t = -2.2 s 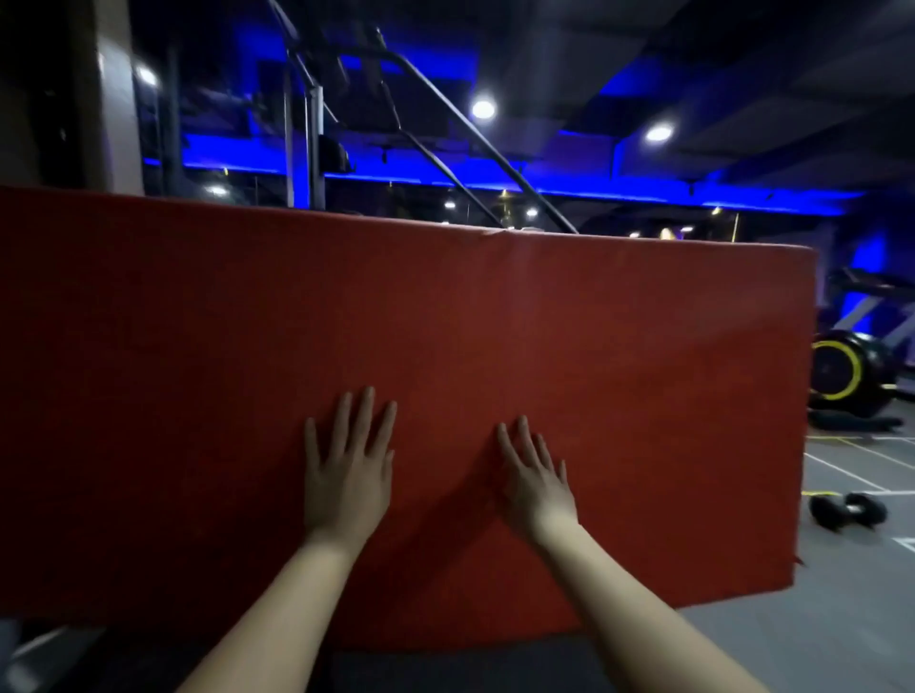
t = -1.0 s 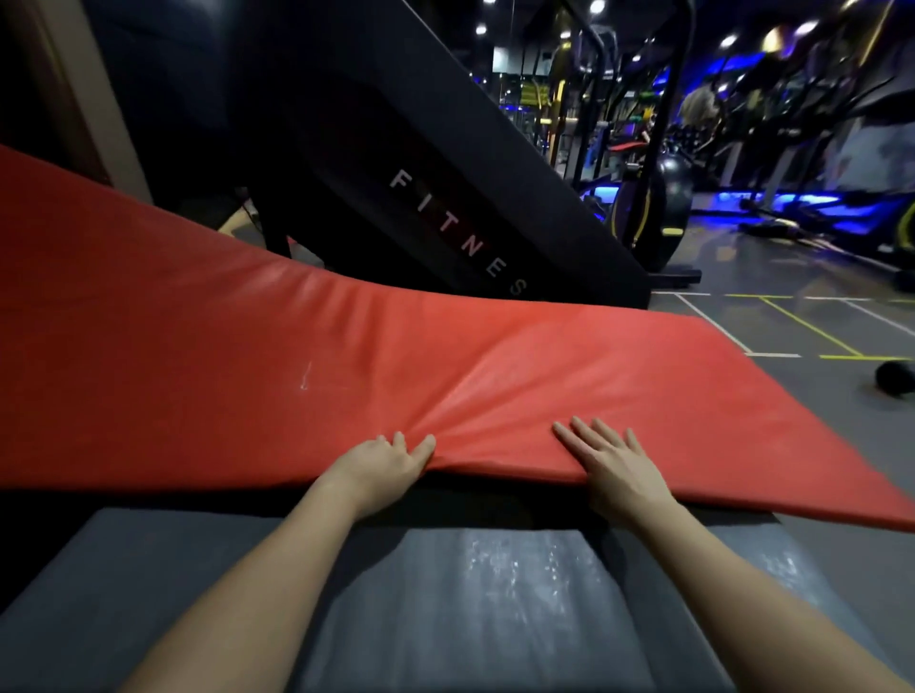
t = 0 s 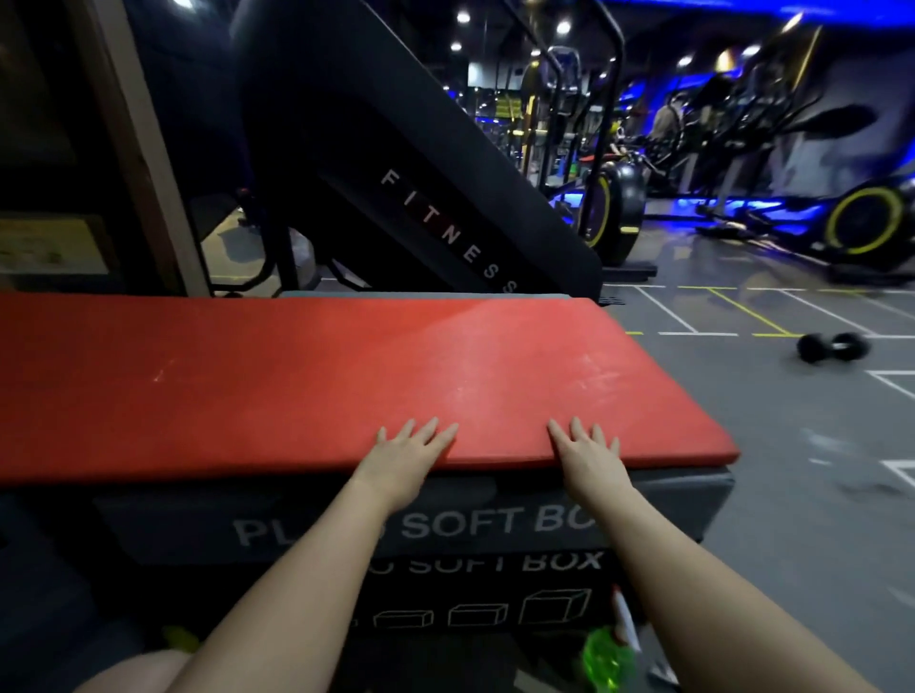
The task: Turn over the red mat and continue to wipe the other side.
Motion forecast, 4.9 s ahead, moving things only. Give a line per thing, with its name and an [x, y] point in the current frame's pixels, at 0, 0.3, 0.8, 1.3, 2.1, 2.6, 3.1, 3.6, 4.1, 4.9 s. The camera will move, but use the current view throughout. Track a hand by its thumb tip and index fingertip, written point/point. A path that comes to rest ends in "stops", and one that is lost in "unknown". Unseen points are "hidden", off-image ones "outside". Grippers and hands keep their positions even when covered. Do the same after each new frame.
red gym mat: [286, 383] [285, 376] [357, 387] [318, 383] stops
blue wet wipe pack: hidden hidden outside outside outside outside outside [659, 632] stops
white wet wipe: hidden hidden hidden hidden outside outside outside outside [681, 553] [486, 404]
left hand: [404, 467]/[449, 422] [336, 452]/[398, 416] [569, 480]/[579, 457] [656, 671]/[668, 637] outside/[663, 660] outside/[717, 674] outside outside [698, 597]/[669, 560] [501, 362]/[493, 390]
right hand: [579, 463]/[553, 417] [526, 459]/[503, 413] [676, 527]/[666, 489] outside outside outside outside outside [691, 561]/[673, 568] [507, 374]/[491, 392]

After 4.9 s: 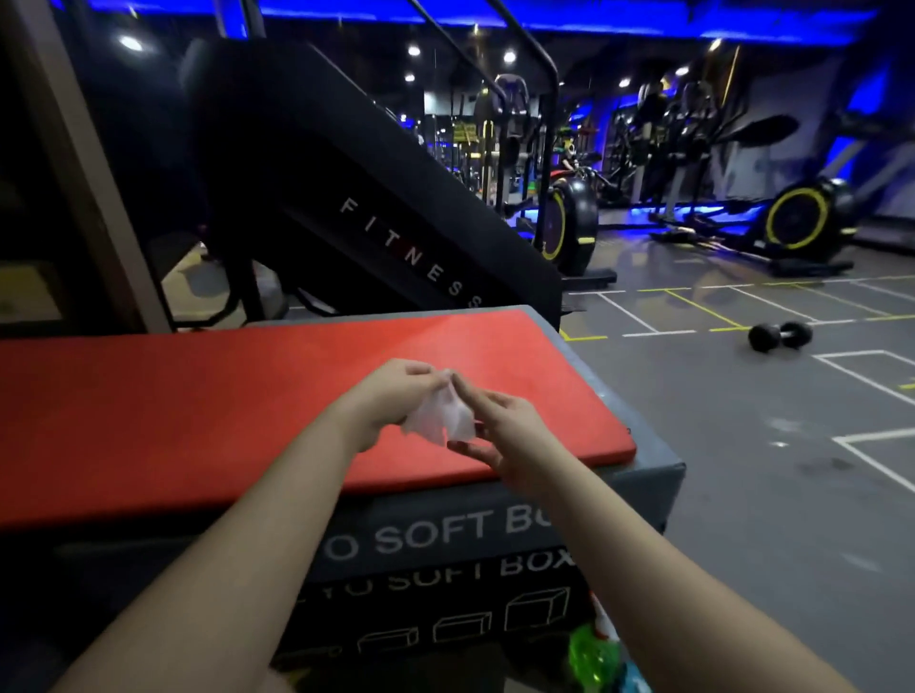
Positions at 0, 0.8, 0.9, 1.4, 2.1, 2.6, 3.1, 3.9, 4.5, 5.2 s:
red gym mat: [243, 414] [243, 414] [243, 414] [243, 414] [243, 414] [243, 414] [243, 414] [243, 414] [243, 414] [295, 422]
white wet wipe: [440, 412] [466, 377] [470, 376] [480, 391] [467, 408] [458, 409] [456, 400] [485, 398] [550, 398] [587, 418]
left hand: [452, 371]/[448, 399] [433, 369]/[425, 380] [434, 373]/[421, 379] [447, 376]/[445, 391] [450, 385]/[456, 390] [464, 378]/[459, 383] [453, 376]/[454, 365] [483, 397]/[479, 395] [494, 471]/[483, 413] [468, 481]/[479, 448]
right hand: [456, 381]/[445, 400] [511, 347]/[506, 351] [513, 347]/[507, 352] [513, 359]/[515, 363] [463, 390]/[460, 388] [501, 394]/[477, 390] [473, 394]/[473, 376] [495, 379]/[489, 370] [557, 395]/[569, 399] [579, 424]/[622, 423]

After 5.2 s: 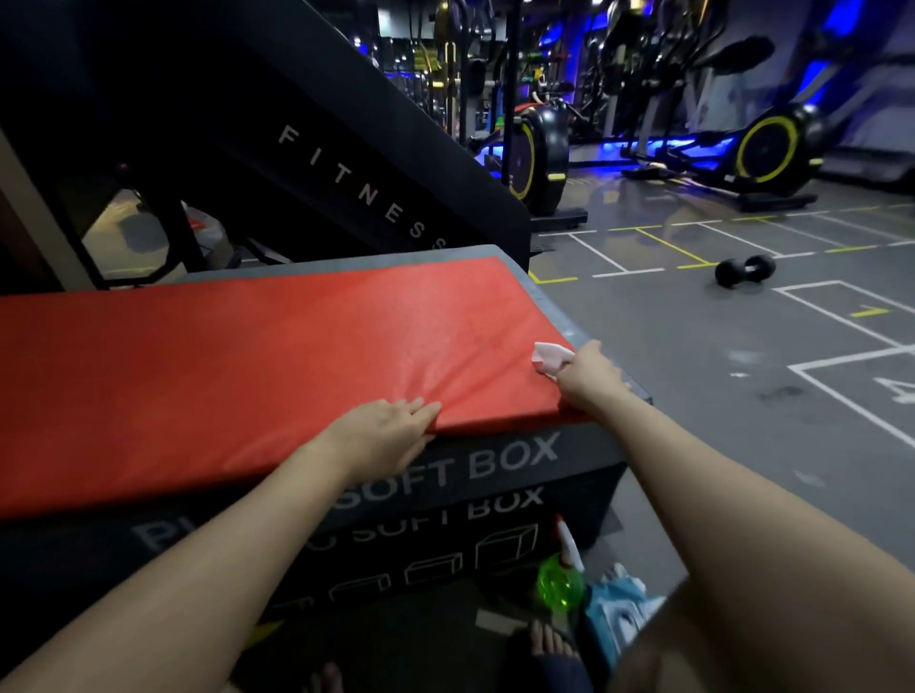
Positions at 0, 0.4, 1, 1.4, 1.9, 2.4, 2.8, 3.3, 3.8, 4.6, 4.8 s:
red gym mat: [229, 379] [217, 406] [307, 391] stops
white wet wipe: [552, 357] [568, 424] [566, 336] [526, 317] [504, 272] [504, 278] [520, 287] [515, 287] [520, 289] [546, 339] [548, 332]
left hand: [424, 430]/[436, 395] [420, 512]/[439, 463] [450, 379]/[446, 368] [453, 338]/[449, 320] [452, 332]/[448, 313] [451, 331]/[447, 312] [452, 333]/[446, 312] [452, 334]/[445, 313] [451, 333]/[445, 312] [453, 341]/[444, 327] [467, 384]/[459, 358]
right hand: [543, 363]/[589, 360] [554, 427]/[599, 439] [580, 347]/[560, 331] [528, 333]/[530, 304] [504, 284]/[512, 270] [505, 283]/[503, 281] [519, 300]/[519, 293] [515, 291]/[515, 292] [522, 294]/[523, 294] [550, 347]/[544, 345] [549, 344]/[541, 340]

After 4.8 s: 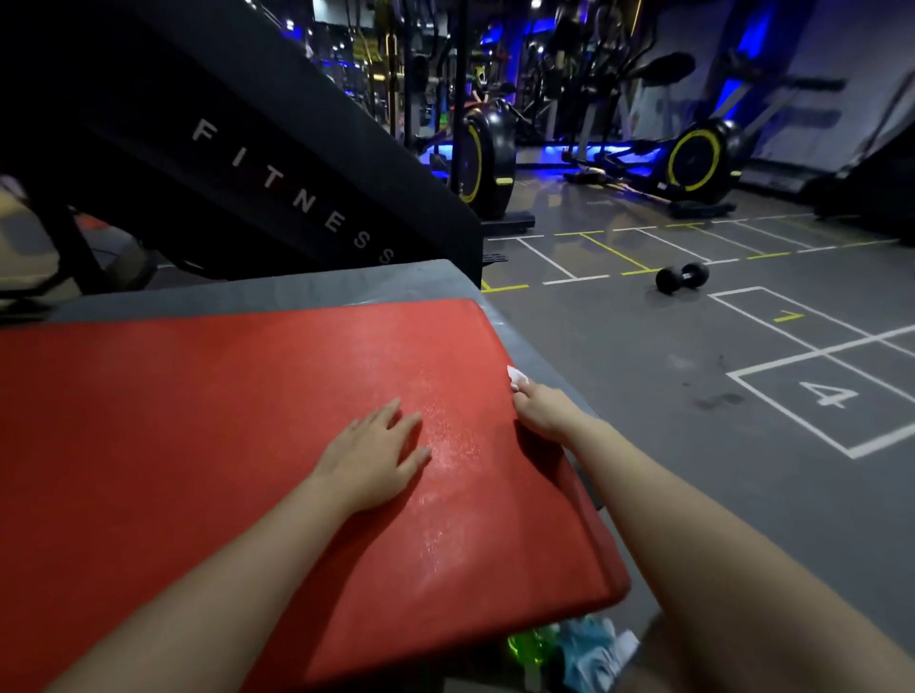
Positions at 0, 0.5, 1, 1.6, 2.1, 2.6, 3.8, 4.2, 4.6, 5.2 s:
white wet wipe: [518, 379] [528, 408] [546, 437] [549, 415] [559, 432] [577, 455] [536, 438] [536, 436] [504, 396] [494, 369]
left hand: [428, 446]/[417, 410] [424, 520]/[407, 453] [466, 685]/[457, 531] [442, 538]/[464, 450] [444, 549]/[462, 456] [427, 524]/[466, 449] [445, 534]/[470, 446] [470, 464]/[464, 444] [386, 368]/[380, 364] [371, 373]/[364, 350]
right hand: [519, 394]/[509, 386] [533, 417]/[521, 413] [557, 459]/[549, 442] [558, 425]/[548, 407] [579, 453]/[561, 430] [604, 473]/[576, 454] [564, 465]/[532, 434] [538, 447]/[528, 443] [504, 399]/[506, 397] [497, 371]/[500, 372]

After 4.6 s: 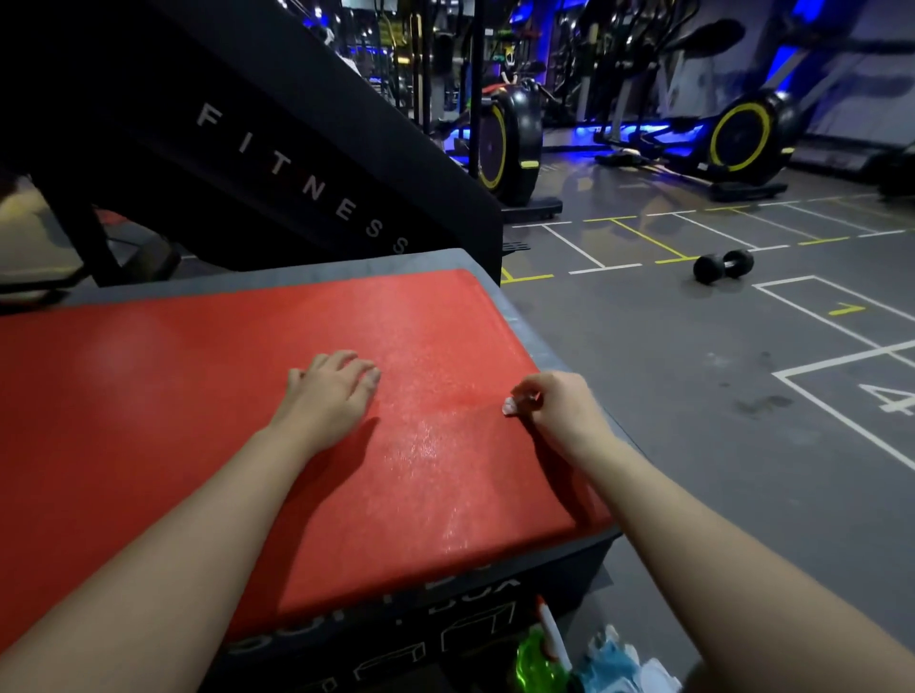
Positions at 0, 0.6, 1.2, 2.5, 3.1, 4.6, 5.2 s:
white wet wipe: [510, 406] [501, 374] [486, 342] [439, 275] [429, 277] [444, 330] [449, 347]
left hand: [376, 373]/[373, 366] [364, 376]/[359, 349] [362, 372]/[361, 346] [360, 368]/[360, 339] [361, 368]/[360, 339] [355, 391]/[347, 364] [352, 415]/[340, 379]
right hand: [510, 409]/[512, 406] [505, 376]/[508, 377] [487, 341]/[499, 349] [444, 275]/[446, 279] [429, 283]/[436, 287] [444, 337]/[447, 339] [463, 357]/[452, 358]

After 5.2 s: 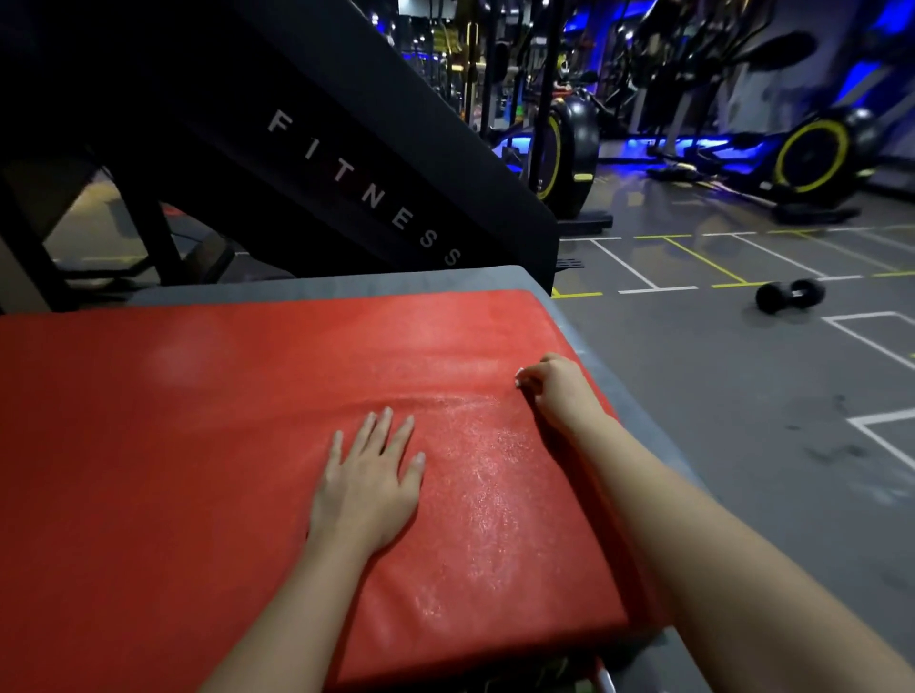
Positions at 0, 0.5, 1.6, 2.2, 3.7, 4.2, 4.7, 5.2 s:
white wet wipe: [519, 380] [529, 428] [618, 595] [637, 612] [592, 478] [564, 417] [534, 370] [521, 351]
left hand: [419, 451]/[406, 408] [419, 452]/[406, 413] [433, 673]/[430, 544] [343, 664]/[439, 570] [435, 518]/[427, 461] [406, 416]/[395, 382] [405, 412]/[394, 377] [404, 404]/[398, 382]
right hand: [534, 393]/[521, 393] [551, 436]/[537, 436] [621, 602]/[623, 594] [636, 619]/[635, 605] [600, 489]/[592, 483] [572, 427]/[564, 422] [542, 379]/[535, 374] [527, 357]/[521, 354]

